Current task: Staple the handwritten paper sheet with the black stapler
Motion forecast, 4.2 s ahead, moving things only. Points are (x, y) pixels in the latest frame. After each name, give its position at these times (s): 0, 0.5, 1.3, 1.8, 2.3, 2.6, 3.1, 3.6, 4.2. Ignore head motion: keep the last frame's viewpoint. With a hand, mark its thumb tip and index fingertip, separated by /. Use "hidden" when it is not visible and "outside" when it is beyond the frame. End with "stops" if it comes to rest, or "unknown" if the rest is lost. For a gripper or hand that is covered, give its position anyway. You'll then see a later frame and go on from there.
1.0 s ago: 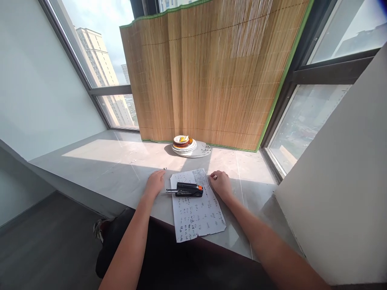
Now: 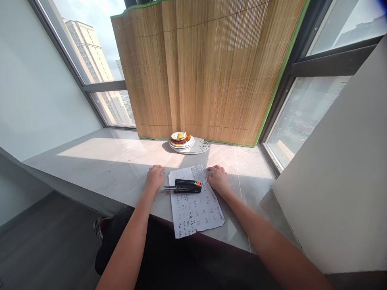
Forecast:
black stapler: (187, 187) (187, 187) (193, 177) (191, 179) (192, 179) (198, 176) (193, 180) (221, 174) (217, 181)
handwritten paper sheet: (194, 202) (194, 202) (194, 202) (194, 202) (194, 202) (194, 202) (194, 202) (187, 201) (184, 201)
left hand: (161, 173)/(166, 170) (166, 168)/(169, 167) (170, 166)/(173, 164) (180, 178)/(182, 176) (182, 181)/(184, 178) (178, 178)/(180, 177) (185, 180)/(184, 177) (179, 185)/(180, 186) (191, 200)/(197, 193)
right hand: (212, 174)/(207, 170) (191, 178)/(191, 172) (194, 179)/(194, 174) (192, 182)/(191, 176) (193, 180)/(192, 175) (197, 177)/(198, 172) (192, 182)/(192, 175) (218, 175)/(218, 172) (213, 184)/(207, 178)

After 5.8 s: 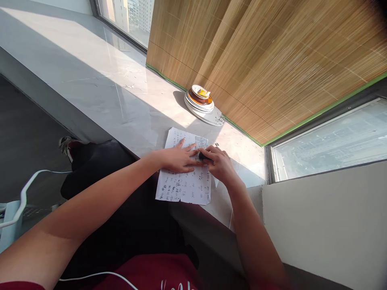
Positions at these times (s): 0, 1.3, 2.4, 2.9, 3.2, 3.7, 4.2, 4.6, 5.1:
black stapler: (206, 156) (196, 148) (197, 146) (197, 146) (197, 146) (197, 146) (196, 144) (197, 149) (197, 150)
handwritten paper sheet: (185, 167) (205, 167) stops
left hand: (193, 172)/(206, 166) (180, 114)/(183, 127) (161, 101)/(167, 114) (177, 119)/(177, 128) (183, 139)/(185, 135) (182, 139)/(184, 136) (178, 136)/(182, 134) (178, 133)/(183, 132) (181, 125)/(183, 130)
right hand: (207, 158)/(196, 150) (194, 151)/(197, 146) (171, 123)/(176, 116) (197, 135)/(202, 129) (199, 134)/(204, 129) (219, 143)/(219, 136) (197, 148)/(198, 140) (202, 147)/(202, 140) (217, 149)/(220, 161)

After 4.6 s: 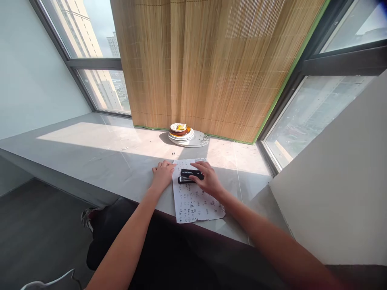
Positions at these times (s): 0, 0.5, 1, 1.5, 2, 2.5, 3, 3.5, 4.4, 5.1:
black stapler: (191, 176) (192, 176) (191, 175) (190, 175) (191, 170) (191, 169) (194, 168) (190, 179) stops
left hand: (172, 169)/(176, 165) (170, 161)/(174, 165) (168, 161)/(172, 166) (163, 155)/(171, 159) (171, 161)/(181, 162) (173, 165)/(178, 163) (170, 163)/(174, 161) (175, 160)/(174, 161) (170, 150)/(173, 155) (167, 159)/(169, 160)
right hand: (193, 173)/(190, 167) (206, 169)/(213, 178) (204, 171)/(212, 178) (190, 176)/(189, 171) (193, 177)/(185, 177) (191, 178)/(182, 177) (199, 169)/(194, 165) (189, 179)/(189, 173) (214, 161)/(211, 163) (212, 163)/(209, 161)

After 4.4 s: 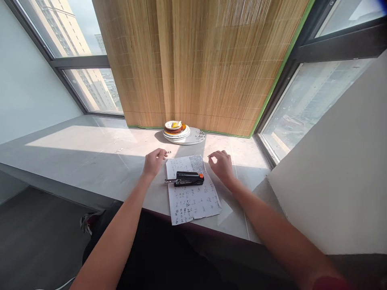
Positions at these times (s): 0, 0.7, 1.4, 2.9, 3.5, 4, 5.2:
black stapler: (189, 179) (189, 179) (187, 176) (192, 169) (194, 166) (191, 174) (212, 166)
left hand: (165, 149)/(168, 154) (163, 158)/(165, 160) (167, 150)/(171, 152) (183, 172)/(183, 170) (177, 168)/(176, 165) (184, 179)/(186, 168) (192, 184)/(202, 178)
right hand: (211, 158)/(208, 159) (210, 160)/(206, 158) (187, 179)/(182, 169) (191, 172)/(190, 160) (192, 169)/(191, 160) (189, 180)/(185, 169) (207, 170)/(203, 162)

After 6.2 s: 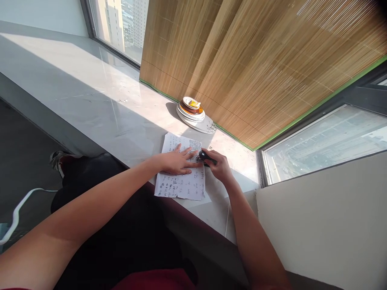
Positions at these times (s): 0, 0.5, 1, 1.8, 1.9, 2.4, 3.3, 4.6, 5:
black stapler: (207, 159) (201, 156) (197, 156) (191, 146) (175, 147) (179, 156) stops
left hand: (191, 173)/(202, 167) (191, 173)/(201, 167) (191, 173)/(201, 165) (174, 118)/(180, 124) (167, 113)/(173, 123) (166, 111)/(173, 124) (135, 94)/(149, 105) (168, 140)/(169, 140) (170, 138)/(169, 141)
right hand: (206, 160)/(200, 149) (203, 159)/(196, 150) (205, 161)/(194, 152) (192, 151)/(195, 147) (176, 151)/(178, 148) (219, 152)/(215, 153) (165, 135)/(171, 125) (199, 151)/(199, 142) (194, 159)/(194, 145)

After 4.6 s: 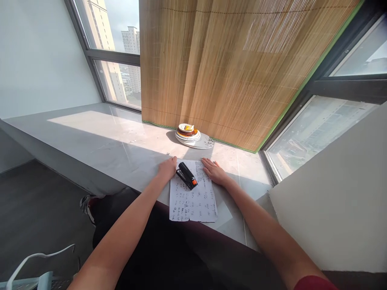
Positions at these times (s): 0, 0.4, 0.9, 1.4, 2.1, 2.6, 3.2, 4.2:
right hand: (204, 167)/(201, 158) (200, 175)/(198, 162) (200, 169)/(199, 169) (200, 167)/(199, 166) (200, 168)/(200, 168) (201, 168)/(200, 168) (200, 168)/(200, 170) (208, 158)/(210, 165)

